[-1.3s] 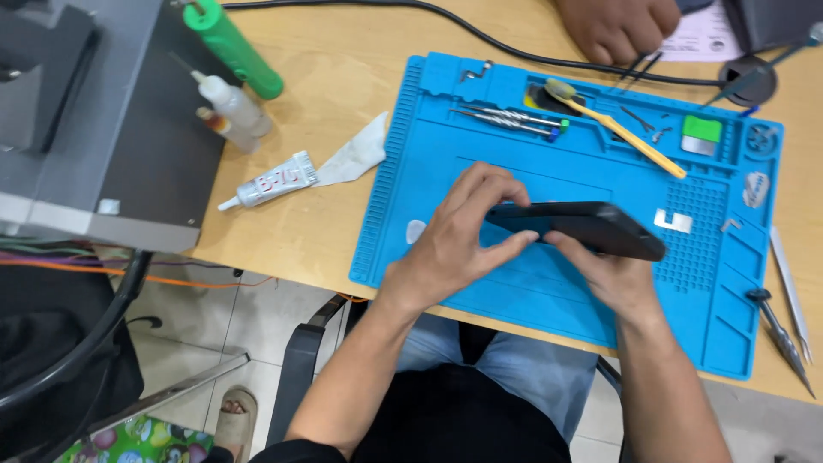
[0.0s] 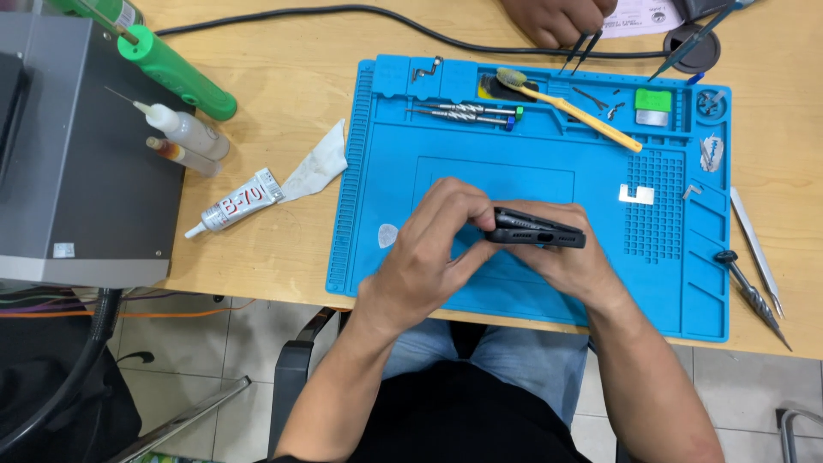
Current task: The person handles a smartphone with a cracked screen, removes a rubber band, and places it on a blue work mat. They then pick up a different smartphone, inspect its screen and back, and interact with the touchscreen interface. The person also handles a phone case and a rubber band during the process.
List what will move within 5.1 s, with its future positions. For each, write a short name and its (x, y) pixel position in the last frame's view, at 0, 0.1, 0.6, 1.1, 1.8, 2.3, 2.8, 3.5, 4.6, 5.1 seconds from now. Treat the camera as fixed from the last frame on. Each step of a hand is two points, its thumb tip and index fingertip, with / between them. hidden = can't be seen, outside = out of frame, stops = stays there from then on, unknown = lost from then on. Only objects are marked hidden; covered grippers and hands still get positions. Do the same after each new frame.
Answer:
black smartphone: (538, 224) (530, 215) (502, 228) (511, 213) (522, 169) (535, 164) (522, 211) (556, 233) (524, 305) (508, 301)
black phone case: (536, 237) (530, 225) (520, 224) (510, 222) (519, 215) (441, 266) (306, 127) stops
left hand: (504, 234)/(498, 226) (504, 227)/(504, 220) (455, 191)/(479, 221) (482, 175)/(495, 203) (481, 194)/(540, 184) (438, 272)/(458, 268) (405, 213)/(384, 164) (501, 251)/(506, 209) (495, 389)/(580, 301) (516, 394)/(555, 276)
right hand: (498, 232)/(485, 207) (496, 232)/(482, 209) (494, 237)/(494, 242) (484, 225)/(487, 225) (583, 183)/(506, 175) (536, 177)/(530, 149) (509, 242)/(484, 225) (625, 214)/(540, 178) (583, 297)/(526, 259) (563, 285)/(498, 246)

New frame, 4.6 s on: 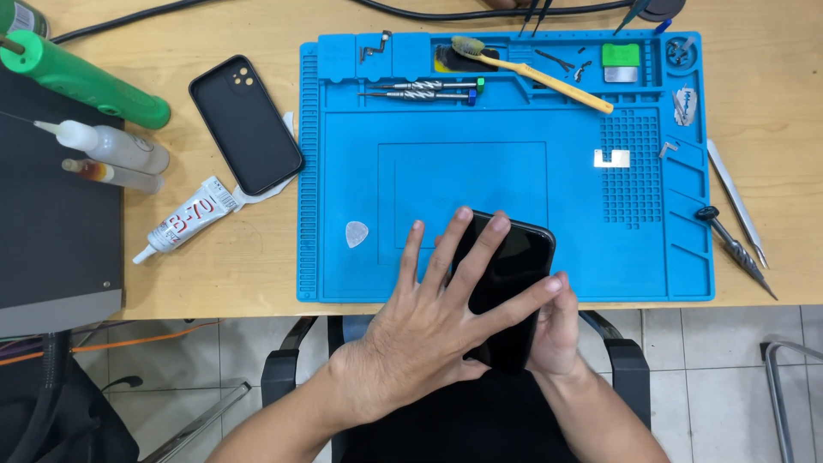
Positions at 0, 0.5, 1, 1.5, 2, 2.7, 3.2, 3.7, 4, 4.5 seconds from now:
black smartphone: (502, 291) (484, 289) (489, 274) (475, 205) (458, 230) stops
left hand: (482, 378)/(556, 284) (503, 382)/(528, 259) (483, 259)/(472, 218) (469, 247)/(423, 141) (476, 278)/(417, 152) (474, 283)/(410, 159) (419, 268)/(422, 190) (416, 268)/(417, 192) (417, 266)/(420, 192) (417, 266)/(424, 195)
right hand: (561, 276)/(500, 242) (539, 266)/(469, 231) (485, 270)/(448, 237) (481, 268)/(474, 178) (472, 297)/(451, 203) (469, 306)/(446, 207) (490, 262)/(439, 215) (485, 265)/(444, 200) (480, 264)/(435, 193) (484, 265)/(438, 188)

